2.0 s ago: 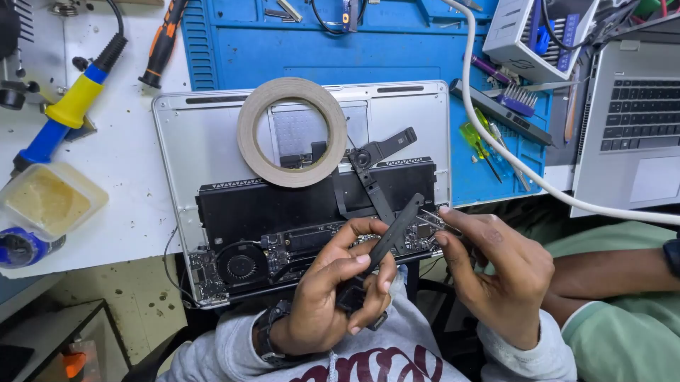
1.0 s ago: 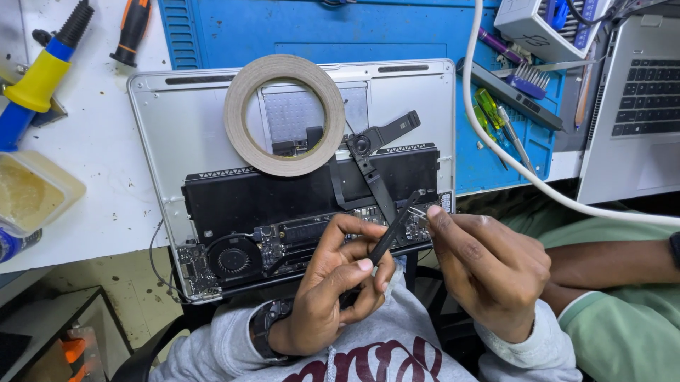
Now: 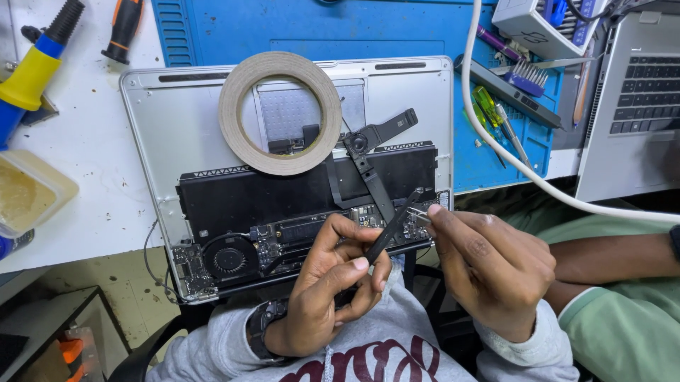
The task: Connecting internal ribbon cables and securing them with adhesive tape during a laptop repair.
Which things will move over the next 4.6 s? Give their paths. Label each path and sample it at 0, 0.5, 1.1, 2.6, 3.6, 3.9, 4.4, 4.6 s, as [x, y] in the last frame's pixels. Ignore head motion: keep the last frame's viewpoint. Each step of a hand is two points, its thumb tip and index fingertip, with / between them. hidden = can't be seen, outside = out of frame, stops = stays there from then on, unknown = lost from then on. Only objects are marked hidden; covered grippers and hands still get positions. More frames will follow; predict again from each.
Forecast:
metal tweezers: [428, 216] [428, 217] [430, 220] [433, 226] [439, 240] [435, 233] stops
right hand: [436, 217]/[434, 211] [438, 216]/[435, 215] [433, 221]/[439, 215] [468, 239]/[437, 218] [444, 243]/[448, 226] [442, 233]/[445, 223] stops

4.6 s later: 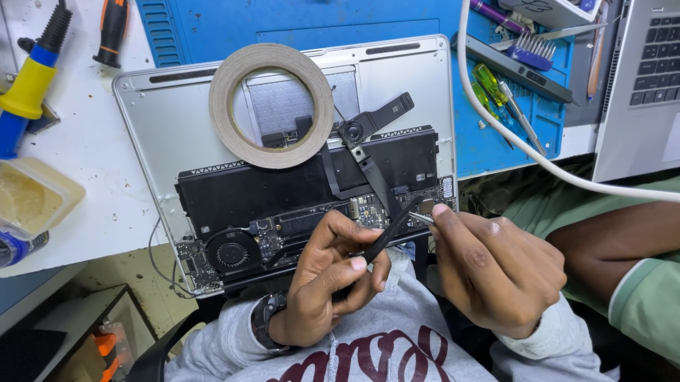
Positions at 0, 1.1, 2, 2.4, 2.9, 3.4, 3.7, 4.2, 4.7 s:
right hand: [440, 222]/[440, 210] [431, 216]/[442, 215] [437, 225]/[455, 214] [433, 226]/[442, 216] [429, 225]/[436, 218] [431, 223]/[439, 217] [428, 223]/[439, 219] [438, 224]/[448, 222] [439, 224]/[449, 215]

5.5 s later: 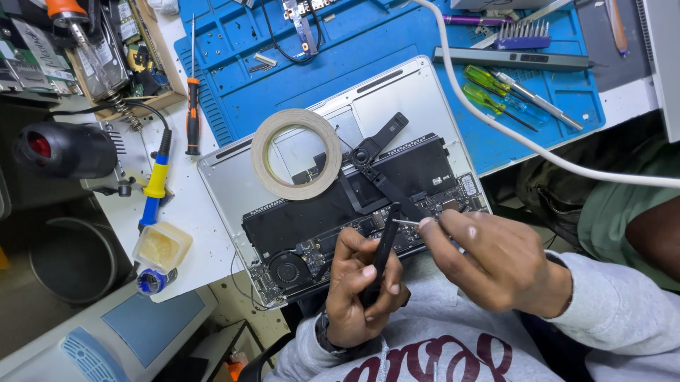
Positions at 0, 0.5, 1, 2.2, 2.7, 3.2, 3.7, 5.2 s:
right hand: [436, 235]/[425, 225] [424, 227]/[434, 224] [433, 226]/[428, 213] [424, 231]/[433, 221] [421, 235]/[425, 217] [417, 228]/[423, 213] [422, 226]/[415, 205] [421, 226]/[428, 215]

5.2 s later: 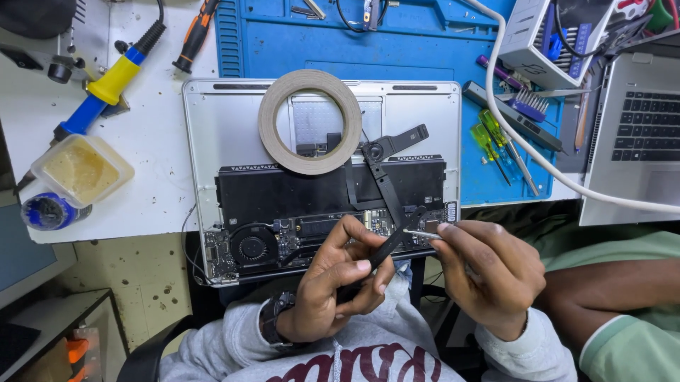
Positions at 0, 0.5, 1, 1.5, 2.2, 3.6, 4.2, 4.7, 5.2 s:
long black laptop speaker module: [385, 249] [382, 253] [384, 259] [384, 262] [380, 253] [383, 256] [382, 270] [375, 256] [372, 250]
metal tweezers: [436, 236] [435, 238] [426, 244] [427, 251] [424, 237] [424, 246] [423, 260] [416, 247] [408, 237]
left hand: [366, 263]/[379, 247] [364, 265]/[378, 248] [367, 271]/[380, 255] [365, 273]/[381, 257] [365, 265]/[377, 249] [367, 267]/[376, 253] [365, 283]/[369, 269] [359, 268]/[369, 252] [360, 263]/[369, 247]
right hand: [435, 239]/[442, 230] [431, 239]/[444, 233] [423, 249]/[428, 244] [422, 257]/[429, 245] [425, 237]/[429, 233] [429, 250]/[412, 242] [419, 259]/[422, 251] [421, 250]/[420, 238] [415, 238]/[411, 231]

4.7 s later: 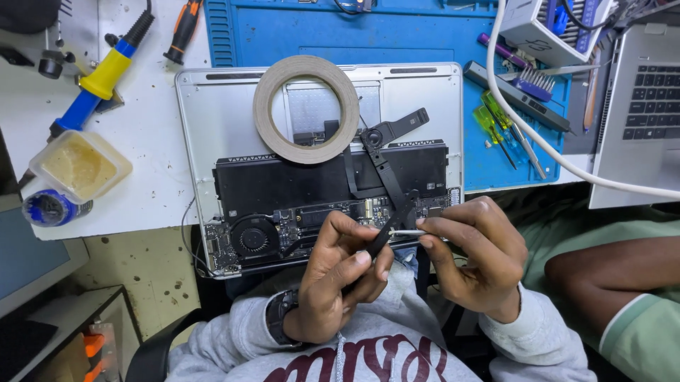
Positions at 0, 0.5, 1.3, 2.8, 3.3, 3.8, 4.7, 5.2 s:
long black laptop speaker module: [378, 243] [375, 237] [381, 248] [396, 224] [398, 221] [397, 221] [388, 220] [395, 224]
metal tweezers: [420, 232] [411, 223] [417, 239] [439, 208] [432, 216] [426, 218] [414, 222] [421, 227]
left hand: [362, 256]/[372, 239] [363, 250]/[372, 234] [367, 261]/[374, 246] [371, 245]/[399, 216] [370, 246]/[398, 218] [367, 248]/[396, 216] [363, 246]/[390, 206] [368, 253]/[396, 212]
right hand: [425, 236]/[424, 224] [418, 223]/[414, 217] [420, 239]/[418, 236] [432, 205]/[443, 189] [422, 222]/[428, 200] [419, 220]/[438, 218] [419, 222]/[425, 218] [418, 231]/[419, 226]

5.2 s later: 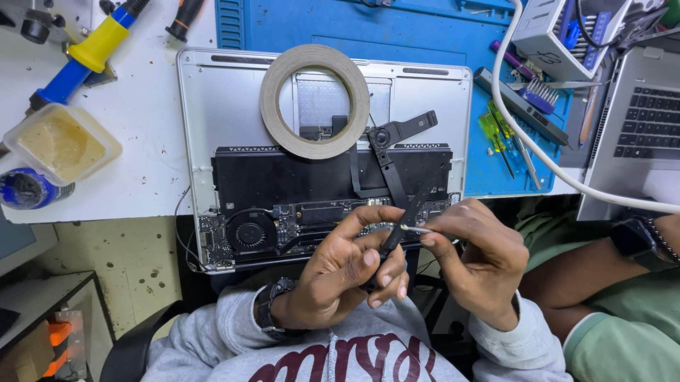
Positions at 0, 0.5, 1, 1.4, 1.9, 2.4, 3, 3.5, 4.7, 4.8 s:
long black laptop speaker module: [402, 227] [399, 227] [400, 228] [398, 227] [396, 219] [396, 223] [394, 224] [377, 212] stops
metal tweezers: [427, 231] [424, 232] [426, 241] [423, 243] [418, 238] [416, 241] [421, 244] hidden hidden hidden
left hand: [374, 256]/[402, 215] [369, 253]/[400, 212] [369, 258]/[400, 217] [367, 253]/[400, 214] [367, 251]/[395, 208] [367, 255]/[395, 214] [369, 250]/[395, 209] [354, 244]/[373, 205] [364, 241]/[381, 208] [361, 241]/[377, 206]
right hand: [424, 235]/[424, 230] [431, 237]/[418, 226] [430, 254]/[431, 219] [423, 246]/[437, 231] [417, 242]/[430, 237] [420, 242]/[417, 235] [426, 245]/[438, 239] [506, 365]/[481, 357] unknown

